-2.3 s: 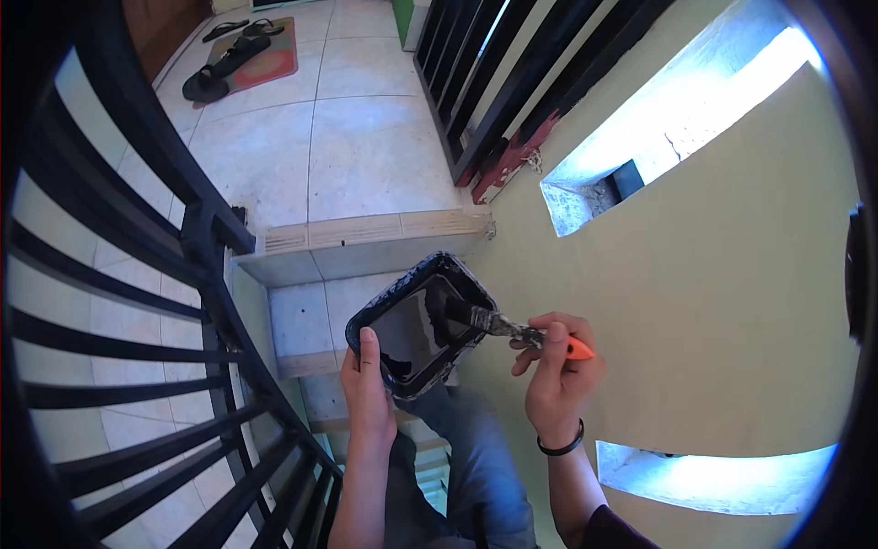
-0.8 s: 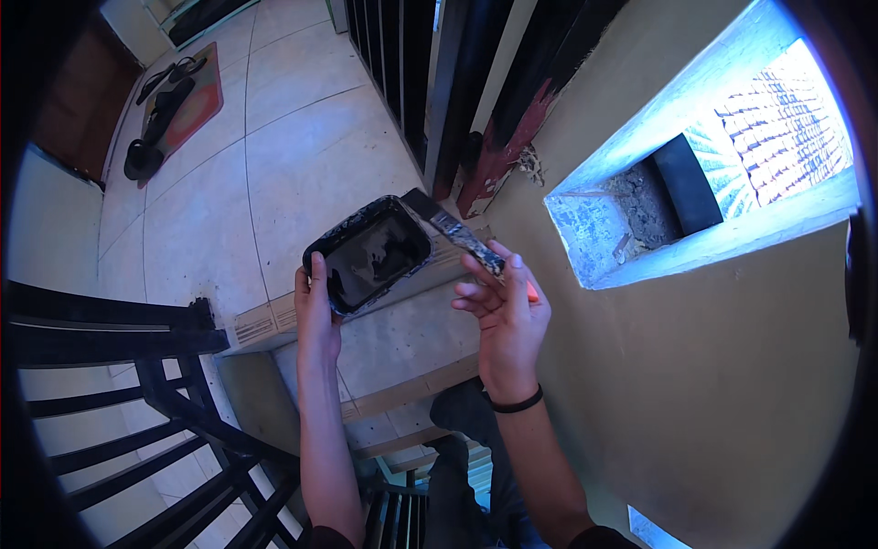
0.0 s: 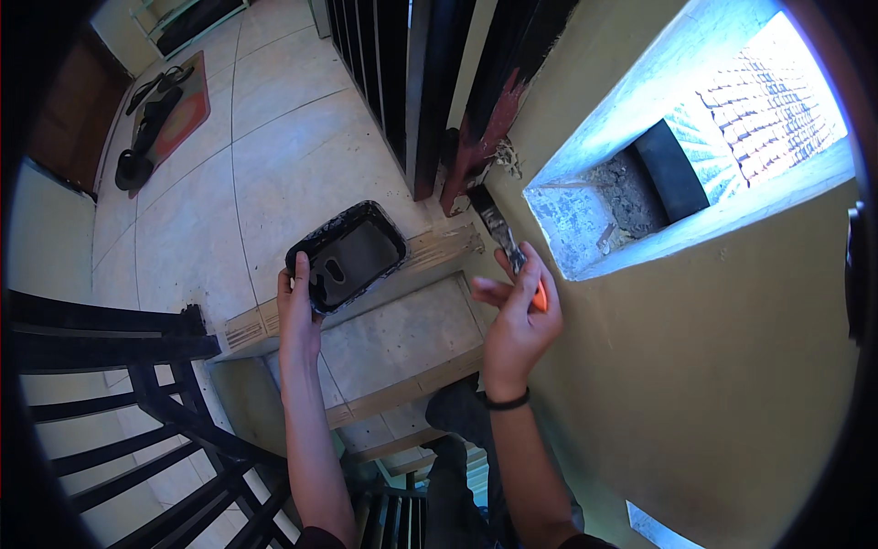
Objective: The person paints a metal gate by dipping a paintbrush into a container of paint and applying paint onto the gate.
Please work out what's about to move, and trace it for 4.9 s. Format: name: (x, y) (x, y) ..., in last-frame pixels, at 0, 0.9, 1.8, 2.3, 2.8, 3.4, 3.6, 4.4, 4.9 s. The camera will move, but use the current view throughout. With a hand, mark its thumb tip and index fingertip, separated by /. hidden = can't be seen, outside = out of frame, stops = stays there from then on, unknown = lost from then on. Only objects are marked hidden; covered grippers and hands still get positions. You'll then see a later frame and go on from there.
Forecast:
black rectangular paint container: (347, 257) (347, 339) (353, 388) (352, 402) (356, 413) (359, 409) (360, 414) (367, 409) (376, 406)
paintbrush with orange handle: (506, 243) (505, 223) (584, 141) (744, 45) hidden hidden hidden (559, 172) (602, 150)
left hand: (299, 255)/(308, 260) (285, 355)/(296, 338) (293, 406)/(303, 391) (293, 419)/(301, 407) (298, 429)/(306, 421) (300, 428)/(308, 414) (299, 430)/(309, 420) (306, 428)/(313, 409) (314, 422)/(319, 406)
right hand: (532, 262)/(525, 243) (500, 257)/(524, 227) (574, 197)/(613, 145) (718, 92)/(760, 29) unknown

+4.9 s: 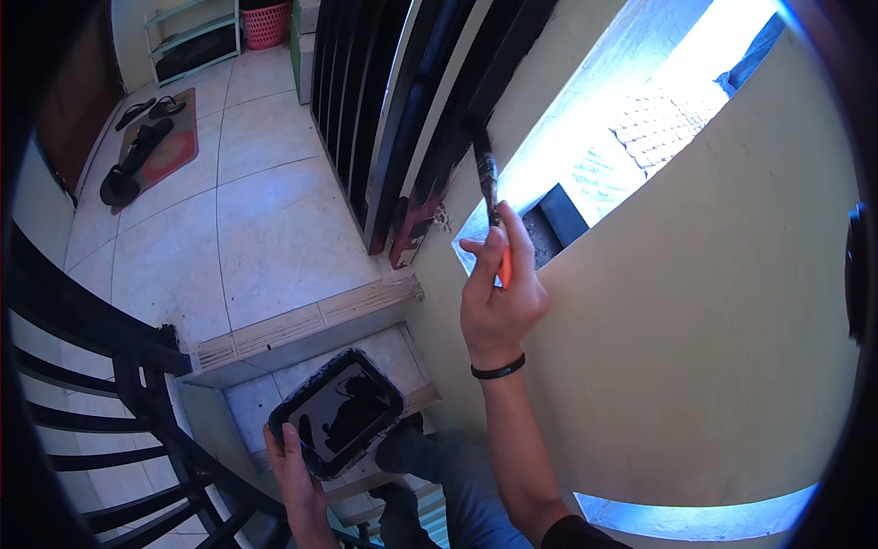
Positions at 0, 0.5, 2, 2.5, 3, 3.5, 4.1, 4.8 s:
black rectangular paint container: (338, 413) (335, 414) (339, 417) (343, 418) (343, 422) (347, 425) (341, 426) (342, 431)
paintbrush with orange handle: (492, 203) (498, 197) (479, 225) (472, 225) (471, 228) (465, 240) (453, 241) (475, 226)
left hand: (284, 424)/(287, 414) (278, 429)/(283, 415) (284, 429)/(285, 416) (288, 432)/(288, 418) (291, 436)/(291, 424) (293, 438)/(292, 426) (287, 440)/(288, 428) (287, 446)/(288, 433)
right hand: (487, 231)/(507, 203) (495, 227)/(509, 198) (490, 249)/(491, 227) (474, 247)/(479, 226) (471, 253)/(484, 227) (466, 255)/(474, 235) (455, 257)/(464, 240) (469, 251)/(484, 224)

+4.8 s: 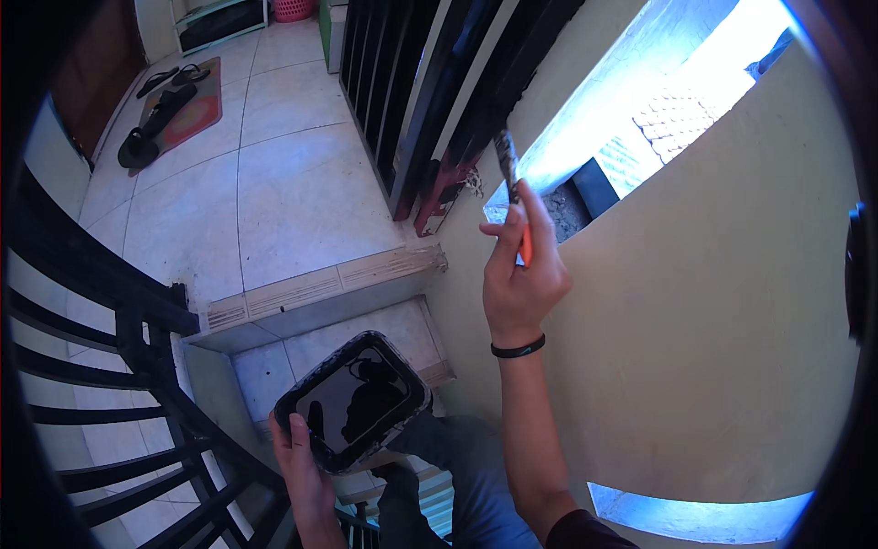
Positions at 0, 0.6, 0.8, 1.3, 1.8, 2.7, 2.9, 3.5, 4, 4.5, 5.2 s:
black rectangular paint container: (353, 401) (345, 405) (345, 407) (336, 411) (337, 417) (327, 423) (327, 430) (344, 506) outside outside outside
paintbrush with orange handle: (513, 187) (514, 184) (486, 211) (476, 208) (480, 209) (481, 210) (489, 213) (579, 499) outside outside outside
left hand: (292, 413)/(294, 400) (282, 423)/(286, 402) (285, 422)/(284, 406) (275, 431)/(276, 411) (275, 436)/(277, 419) (278, 443)/(277, 429) (277, 455)/(276, 434) (286, 541)/(288, 495) outside outside outside
right hand: (506, 212)/(523, 185) (512, 211)/(526, 185) (488, 238)/(497, 215) (475, 232)/(482, 210) (488, 235)/(495, 212) (482, 234)/(492, 211) (492, 237)/(499, 214) (633, 496)/(612, 478) (706, 540)/(661, 534) outside (713, 536)/outside

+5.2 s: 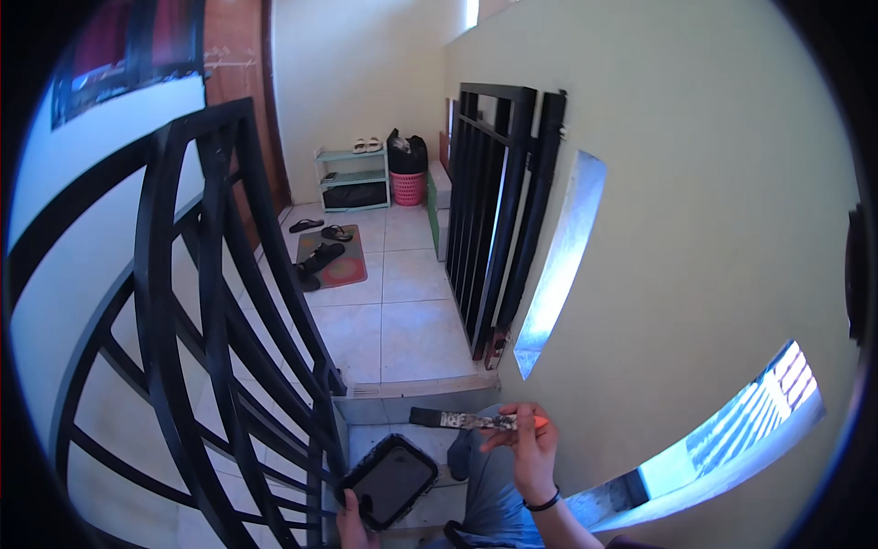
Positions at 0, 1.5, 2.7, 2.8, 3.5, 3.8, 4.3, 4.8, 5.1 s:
black rectangular paint container: (390, 482) (388, 477) (386, 485) (386, 484) (366, 486) (371, 481) (397, 440) (455, 383) (464, 370)
paintbrush with orange handle: (480, 421) (421, 453) (415, 462) (410, 458) (367, 456) (381, 446) (436, 403) (496, 377) (514, 371)
left hand: (346, 492)/(358, 490) (347, 492)/(356, 483) (348, 496)/(362, 490) (348, 496)/(362, 490) (330, 496)/(347, 491) (331, 491)/(351, 488) (364, 449)/(377, 449) (426, 380)/(439, 384) (437, 364)/(448, 370)
right hand: (524, 408)/(504, 414) (435, 444)/(429, 443) (436, 442)/(428, 444) (427, 438)/(422, 441) (358, 443)/(370, 444) (376, 426)/(387, 430) (470, 380)/(454, 391) (522, 378)/(509, 379) (526, 379)/(526, 374)

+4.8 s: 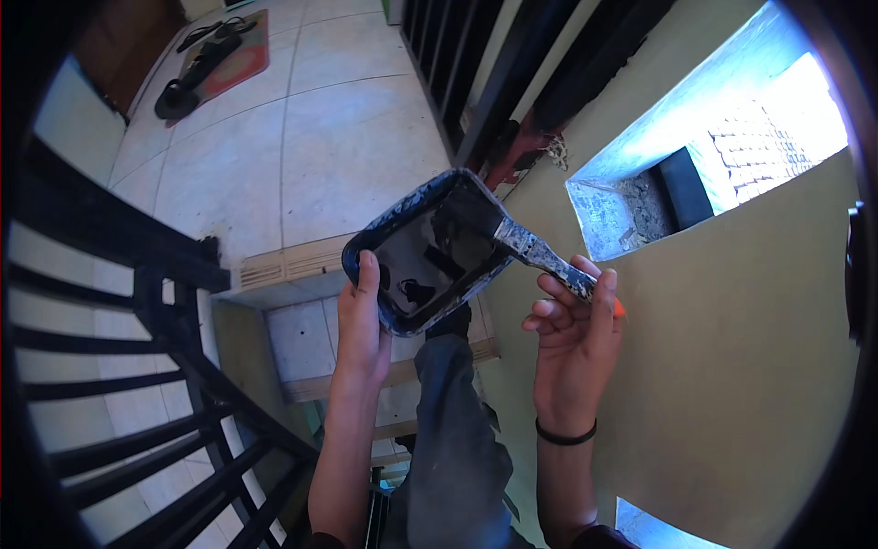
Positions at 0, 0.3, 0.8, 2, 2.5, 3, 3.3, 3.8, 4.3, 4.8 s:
black rectangular paint container: (428, 253) (445, 212) (377, 282) (353, 336) (352, 338) (351, 340) (345, 340) (345, 347) (345, 353) (341, 352)
paintbrush with orange handle: (540, 255) (577, 238) (556, 206) (542, 211) (563, 205) (532, 216) (590, 187) (558, 197) (566, 200) (604, 171)
left hand: (357, 255)/(389, 251) (381, 207)/(408, 210) (320, 286)/(341, 279) (288, 354)/(315, 335) unknown
right hand: (616, 279)/(568, 261) (618, 279)/(601, 249) (574, 228)/(578, 206) (542, 233)/(554, 216) (562, 227)/(575, 206) (533, 235)/(545, 218) (574, 218)/(592, 193) (545, 225)/(562, 203) (560, 230)/(573, 209) (600, 198)/(612, 177)

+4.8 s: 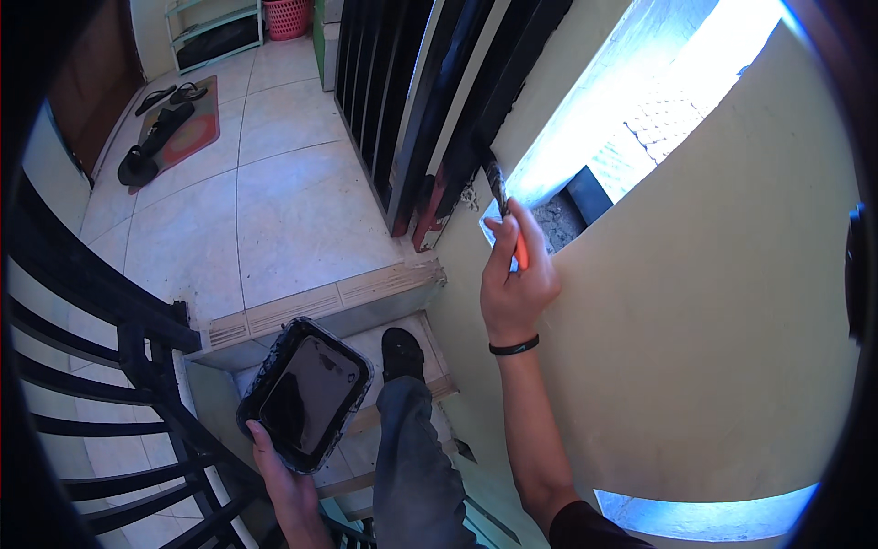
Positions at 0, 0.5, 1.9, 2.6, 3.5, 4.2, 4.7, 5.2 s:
black rectangular paint container: (306, 391) (302, 389) (304, 408) (313, 426) (317, 437) stops
paintbrush with orange handle: (502, 200) (488, 223) (432, 250) (427, 150) (428, 156) (440, 139) (383, 228) (405, 192)
right hand: (502, 224)/(511, 204) (489, 233)/(496, 218) (429, 260)/(440, 239) (395, 127)/(431, 135) (399, 114)/(429, 119) (404, 97)/(437, 103) (388, 239)/(398, 240) (387, 184)/(409, 178)

